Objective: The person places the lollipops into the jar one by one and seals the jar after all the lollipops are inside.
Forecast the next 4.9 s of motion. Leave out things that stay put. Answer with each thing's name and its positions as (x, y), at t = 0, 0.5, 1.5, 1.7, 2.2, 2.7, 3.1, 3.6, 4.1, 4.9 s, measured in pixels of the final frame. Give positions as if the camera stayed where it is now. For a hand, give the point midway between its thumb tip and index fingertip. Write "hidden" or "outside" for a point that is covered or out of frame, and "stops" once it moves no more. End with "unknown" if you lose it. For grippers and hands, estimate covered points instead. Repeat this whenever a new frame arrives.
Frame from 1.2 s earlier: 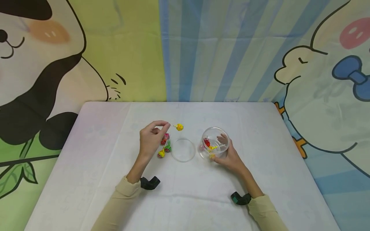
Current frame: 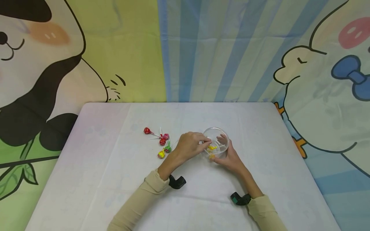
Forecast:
red lollipop: (162, 142) (162, 142) (162, 142) (162, 142) (162, 145) (169, 135) (198, 132) (212, 142) (216, 145) (214, 150)
left hand: (209, 143) (196, 138) (161, 128) (161, 124) (157, 132) (160, 127) (185, 128) (207, 141) (212, 141) (182, 151)

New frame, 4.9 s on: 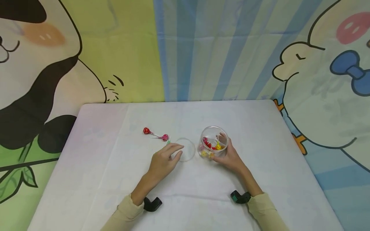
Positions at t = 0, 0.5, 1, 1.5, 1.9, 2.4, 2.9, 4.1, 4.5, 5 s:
pink lollipop: (165, 137) (165, 137) (165, 137) (165, 137) (165, 137) (165, 138) (164, 141) (215, 139) (215, 145) (214, 141)
left hand: (182, 151) (166, 157) (162, 153) (166, 138) (154, 138) (150, 140) (154, 135) (212, 134) (213, 138) (207, 138)

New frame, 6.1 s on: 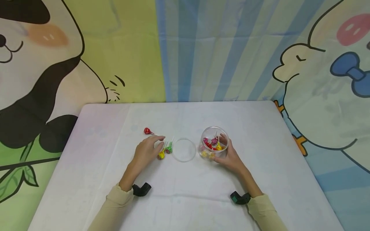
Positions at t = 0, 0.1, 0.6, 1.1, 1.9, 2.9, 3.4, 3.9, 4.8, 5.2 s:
yellow lollipop: (161, 155) (161, 155) (161, 155) (160, 154) (157, 146) (192, 129) (217, 140) (216, 144) (211, 146) (211, 146)
left hand: (162, 142) (164, 140) (167, 140) (166, 140) (141, 150) (184, 128) (210, 137) (214, 141) (187, 139) (169, 141)

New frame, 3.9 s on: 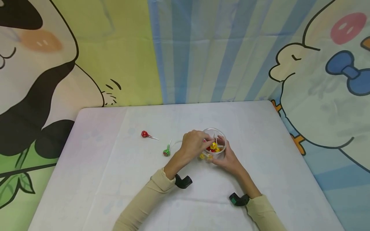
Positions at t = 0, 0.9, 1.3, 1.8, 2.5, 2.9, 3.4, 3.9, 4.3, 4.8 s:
red lollipop: (145, 134) (145, 134) (145, 134) (145, 134) (143, 133) (143, 136) (148, 139) (153, 141) (153, 138) (181, 134)
left hand: (211, 142) (184, 141) (166, 144) (159, 142) (156, 140) (156, 141) (153, 136) (139, 149) (141, 142) (169, 131)

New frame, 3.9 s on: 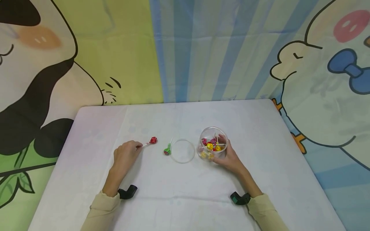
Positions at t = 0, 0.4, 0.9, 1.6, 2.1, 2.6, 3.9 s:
red lollipop: (153, 141) (153, 137) (182, 133) (213, 142) (213, 144) stops
left hand: (139, 148) (142, 141) (170, 130) (206, 138) (211, 141) (190, 142) (169, 141)

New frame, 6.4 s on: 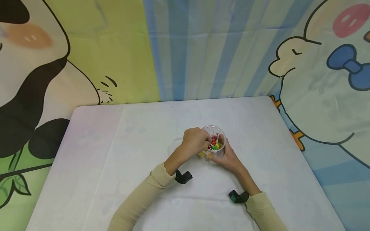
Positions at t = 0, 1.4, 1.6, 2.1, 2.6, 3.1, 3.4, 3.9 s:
clear round jar lid: (180, 150) (180, 150) (181, 149) (182, 146) (185, 138) (192, 138) (184, 130) (212, 138)
left hand: (210, 143) (171, 150) (176, 147) (179, 142) (190, 139) (194, 137) (189, 130) (216, 139)

